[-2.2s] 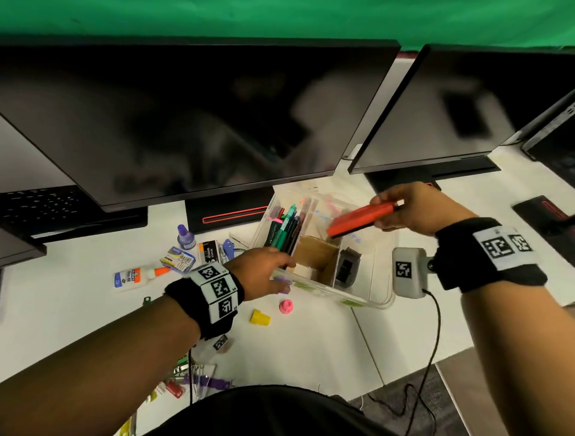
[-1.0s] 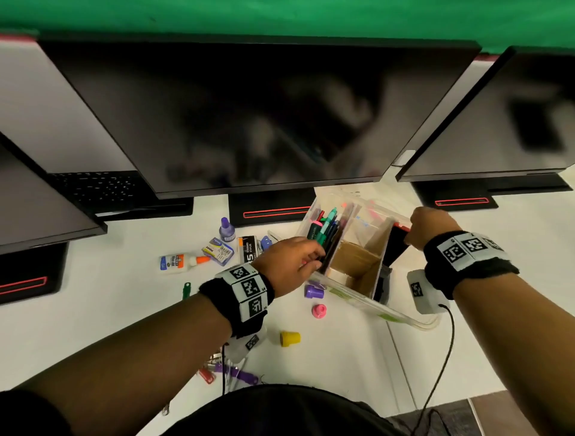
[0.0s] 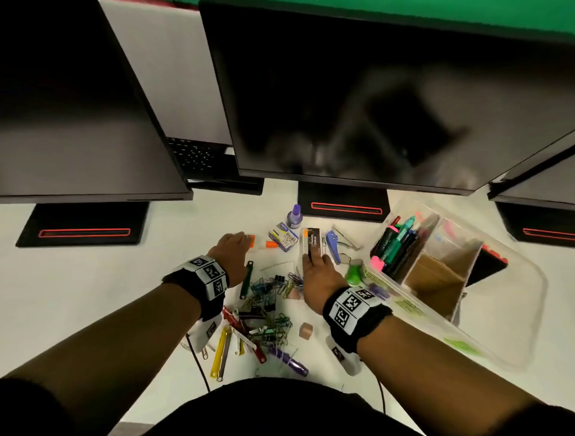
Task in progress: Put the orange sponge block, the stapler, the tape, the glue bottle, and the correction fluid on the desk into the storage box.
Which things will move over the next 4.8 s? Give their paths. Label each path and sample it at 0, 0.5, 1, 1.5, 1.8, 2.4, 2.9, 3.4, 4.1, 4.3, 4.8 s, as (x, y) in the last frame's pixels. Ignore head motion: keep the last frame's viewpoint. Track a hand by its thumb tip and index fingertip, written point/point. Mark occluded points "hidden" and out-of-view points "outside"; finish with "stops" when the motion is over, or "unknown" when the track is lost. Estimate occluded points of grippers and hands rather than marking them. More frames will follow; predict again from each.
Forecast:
long black and grey carton: (312, 245) (312, 250) (315, 248) (450, 236) (529, 283) (487, 294) (491, 291) (495, 288) stops
small blue staple box: (284, 236) (287, 237) (286, 248) (341, 238) (405, 239) (423, 268) (430, 273) (508, 267) (480, 275) (473, 277) (473, 277)
white glue bottle with orange tip: (254, 242) (270, 262) (270, 262) (270, 262) (270, 262) (270, 262) (270, 262) (270, 262) (270, 262) (268, 261) (265, 259)
left hand: (246, 266)/(250, 235) (276, 246)/(282, 233) (285, 252)/(289, 231) (346, 252)/(349, 224) (408, 259)/(412, 227) (427, 287)/(431, 255) (430, 290)/(441, 252) (414, 298)/(416, 287) (412, 285)/(412, 283) (363, 230)/(367, 228) (294, 220)/(298, 214)
right hand: (308, 281)/(309, 253) (305, 265)/(327, 255) (316, 262)/(329, 257) (452, 232)/(474, 222) (547, 278)/(534, 266) (501, 292)/(512, 275) (443, 258)/(456, 266) (511, 263)/(521, 262) (487, 253)/(495, 249) (462, 234)/(463, 235) (316, 267)/(320, 258)

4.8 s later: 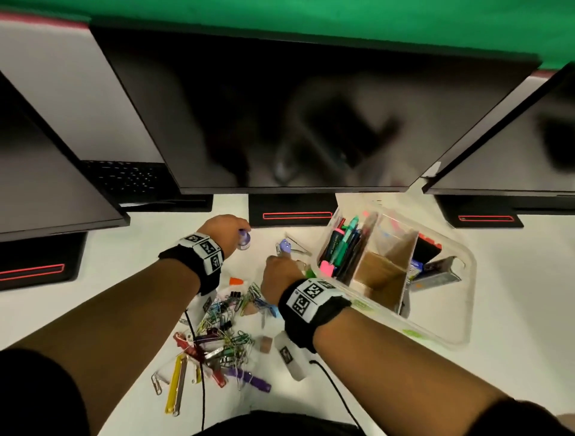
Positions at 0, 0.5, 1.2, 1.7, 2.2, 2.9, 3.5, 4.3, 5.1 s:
white glue bottle with orange tip: (215, 278) (212, 277) (226, 270) (391, 275) hidden hidden (426, 291) stops
purple correction fluid bottle: (243, 239) (218, 247) (212, 244) (335, 241) (436, 313) (439, 321) (434, 319) (428, 318) (428, 318)
small blue stapler: (285, 247) (285, 247) (285, 247) (285, 247) (285, 247) (285, 247) (285, 247) (284, 248) (264, 264)
pile of coloured paper clips: (226, 327) (226, 327) (226, 327) (226, 327) (226, 327) (226, 327) (226, 327) (226, 327) (243, 316)
red paper fastener strip: (201, 360) (201, 360) (201, 360) (201, 360) (201, 360) (201, 360) (201, 360) (201, 360) (223, 350)
left hand: (243, 233)/(247, 227) (210, 234)/(216, 229) (204, 230)/(213, 227) (329, 228)/(341, 223) (444, 302)/(453, 301) (439, 316)/(452, 310) (300, 247)/(310, 245) (169, 379)/(189, 298) (228, 333)/(227, 291)
right hand: (268, 278)/(273, 268) (235, 277)/(240, 269) (241, 261)/(248, 260) (410, 263)/(419, 270) (450, 285)/(453, 287) (461, 284)/(449, 275) (352, 275)/(344, 276) (284, 267)/(295, 244) (258, 272)/(273, 245)

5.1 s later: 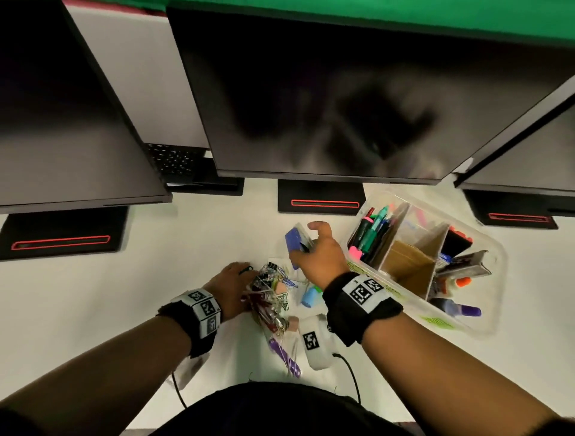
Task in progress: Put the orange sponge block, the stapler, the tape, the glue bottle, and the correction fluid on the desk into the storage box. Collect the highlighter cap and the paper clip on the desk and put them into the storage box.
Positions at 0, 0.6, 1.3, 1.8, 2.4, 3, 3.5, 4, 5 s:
small blue stapler: (296, 245) (451, 270) (436, 285) stops
yellow cap: (341, 296) (341, 296) (341, 296) (341, 296) (338, 301) (417, 255) (384, 271) stops
pink cap: (361, 306) (361, 306) (361, 306) hidden hidden (416, 277) hidden hidden hidden
light blue cap: (311, 296) (311, 296) (311, 296) (316, 307) (352, 289) (392, 268) (395, 281) stops
pale grey cap: hidden (315, 276) (315, 276) (315, 276) (315, 276) (315, 276) (315, 276) (319, 284) (326, 301)
pile of coloured paper clips: (271, 295) (275, 294) (279, 305) (267, 273) stops
red paper fastener strip: (252, 324) (267, 318) (269, 323) hidden hidden hidden hidden hidden hidden
left hand: (257, 309)/(257, 271) (265, 283)/(276, 265) (284, 284)/(295, 273) (316, 309)/(324, 301) (318, 307)/(324, 306) (400, 270)/(414, 261) (322, 252)/(328, 253) (324, 295)/(331, 290) (303, 323)/(304, 314)
right hand: (291, 252)/(306, 228) (452, 260)/(444, 263) (365, 274)/(357, 276) (354, 308)/(350, 306) (344, 301)/(344, 300) (418, 263)/(422, 258) (356, 307)/(344, 288) (351, 307)/(345, 299) (325, 297)/(334, 290)

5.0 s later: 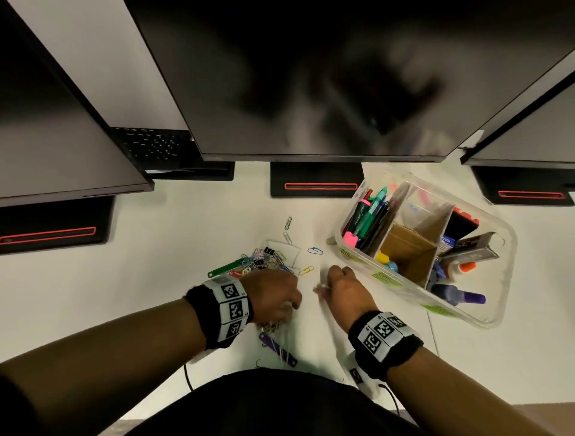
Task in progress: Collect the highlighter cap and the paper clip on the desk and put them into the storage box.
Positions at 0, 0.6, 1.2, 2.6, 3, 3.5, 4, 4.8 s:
purple cap: hidden (425, 253) hidden (385, 259) stops
pale grey cap: (322, 289) (413, 246) hidden hidden hidden hidden hidden hidden
pile of coloured paper clips: (263, 263) hidden hidden (279, 280) (276, 278) (272, 275) (269, 273) (260, 275)
purple paper fastener strip: (279, 350) (279, 350) (279, 350) (279, 350) (279, 350) (279, 350) (279, 350) (274, 332)
left hand: (295, 313)/(297, 303) (373, 270)/(370, 263) (334, 224)/(357, 220) (281, 273)/(288, 270) (341, 247)/(344, 246) (393, 256)/(405, 242) (239, 276)/(246, 262) (249, 315)/(261, 286)
right hand: (319, 286)/(329, 278) (410, 241)/(408, 238) (405, 244)/(398, 241) (320, 272)/(312, 262) (398, 256)/(400, 256) (417, 267)/(411, 253) (297, 338)/(290, 310) (282, 312)/(277, 299)

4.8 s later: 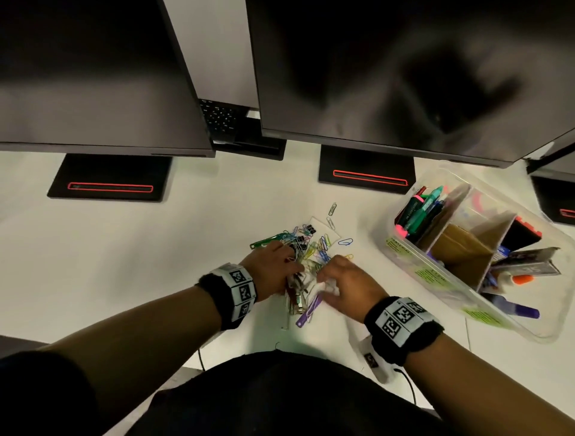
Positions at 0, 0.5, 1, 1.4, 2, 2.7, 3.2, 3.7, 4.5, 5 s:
purple paper fastener strip: (309, 310) (319, 281) (314, 298) (310, 313) (303, 335) (303, 335) (303, 335) (303, 335) (303, 320) (347, 267)
left hand: (286, 290)/(300, 265) (294, 249)/(295, 249) (308, 213)/(309, 216) (340, 199)/(342, 202) (492, 194)/(494, 197) (489, 191)/(498, 183) (485, 212)/(502, 194) (337, 213)/(343, 210) (255, 281)/(259, 275) (266, 276)/(276, 266)
right hand: (320, 292)/(316, 279) (326, 283)/(323, 272) (353, 254)/(357, 260) (370, 241)/(361, 240) (498, 228)/(496, 235) (495, 230)/(496, 213) (511, 232)/(505, 219) (346, 283)/(335, 281) (312, 314)/(310, 310) (364, 269)/(359, 266)

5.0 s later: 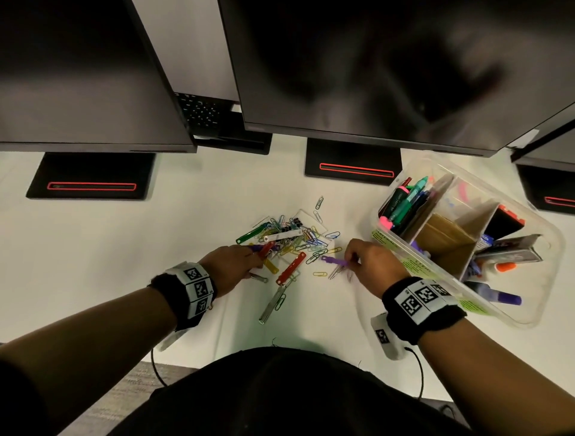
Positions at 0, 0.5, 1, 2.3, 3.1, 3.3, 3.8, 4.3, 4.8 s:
purple paper fastener strip: (335, 261) (346, 260) hidden hidden (326, 214) (344, 211) hidden hidden hidden
red paper fastener strip: (291, 268) (291, 268) (295, 267) hidden hidden (328, 247) (322, 260) (311, 264) (310, 269)
red paper fastener strip: (265, 250) (265, 250) (259, 244) hidden hidden hidden (251, 225) (226, 216) hidden
silver metal fastener strip: (272, 304) (269, 291) (267, 275) hidden (266, 257) hidden hidden hidden hidden
left hand: (253, 272)/(264, 262) (275, 309)/(279, 264) (253, 271)/(264, 266) (266, 257)/(259, 236) (262, 255)/(260, 248) (259, 248)/(263, 244) (253, 231)/(262, 233) (243, 226)/(236, 230) (257, 228)/(254, 227)
right hand: (351, 262)/(346, 259) (345, 271)/(347, 268) (308, 253)/(307, 250) (291, 247)/(273, 235) (317, 220)/(315, 223) (333, 215)/(329, 216) (347, 243)/(344, 236) (331, 242)/(337, 242) (335, 220)/(333, 229)

